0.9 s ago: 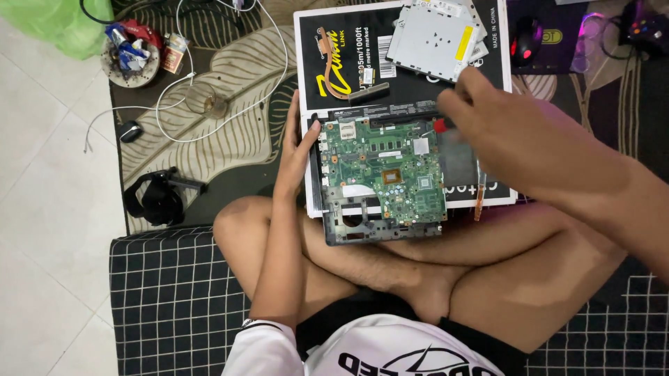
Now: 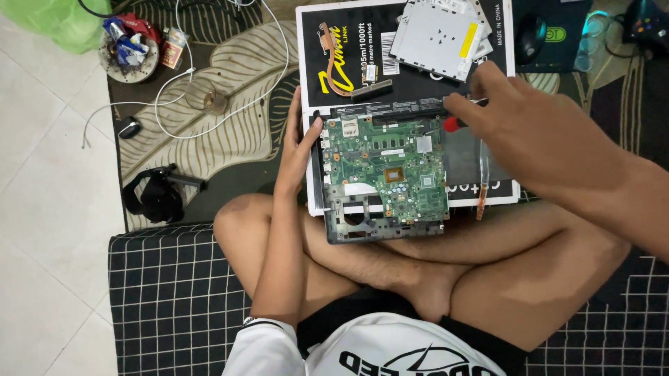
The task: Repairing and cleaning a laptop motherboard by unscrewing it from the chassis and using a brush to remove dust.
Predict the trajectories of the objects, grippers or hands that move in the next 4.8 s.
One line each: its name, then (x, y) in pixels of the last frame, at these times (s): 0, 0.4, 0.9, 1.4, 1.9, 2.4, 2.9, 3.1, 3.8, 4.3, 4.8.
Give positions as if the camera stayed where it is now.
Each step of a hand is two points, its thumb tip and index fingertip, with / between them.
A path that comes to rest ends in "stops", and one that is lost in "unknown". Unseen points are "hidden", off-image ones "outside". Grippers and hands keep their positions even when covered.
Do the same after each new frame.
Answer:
red and black screwdriver: (452, 123) (444, 124) (446, 124) (450, 125) (451, 123) (429, 124) (355, 93) (355, 92) (352, 86) (342, 88) (311, 88)
left hand: (319, 123)/(300, 91) (320, 123)/(300, 92) (319, 123)/(299, 90) (319, 124)/(299, 92) (320, 124)/(300, 92) (319, 124)/(300, 92) (337, 119)/(335, 93) (333, 112)/(334, 93) (332, 101)/(329, 83) (315, 102)/(318, 88) (279, 98)/(296, 88)
right hand: (510, 126)/(465, 99) (493, 127)/(461, 106) (442, 146)/(463, 97) (498, 128)/(446, 100) (455, 134)/(472, 97) (451, 136)/(482, 110) (471, 128)/(473, 107) (519, 140)/(529, 121) (455, 133)/(448, 130) (504, 164)/(502, 154) (508, 164)/(505, 156)

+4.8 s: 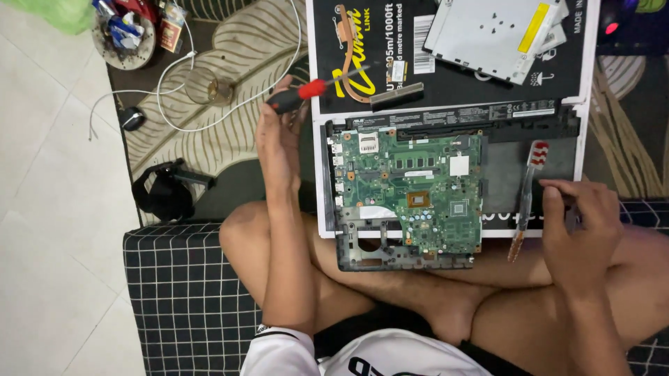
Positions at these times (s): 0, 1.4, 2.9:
red and black screwdriver: (306, 92) (280, 114) (230, 132)
laptop chassis with green motherboard: (435, 189) (439, 205) (429, 203)
left hand: (265, 108)/(288, 89) (246, 121)/(280, 102) (207, 150)/(232, 123)
right hand: (550, 195)/(548, 184) (441, 297)/(425, 298) (420, 262)/(468, 228)

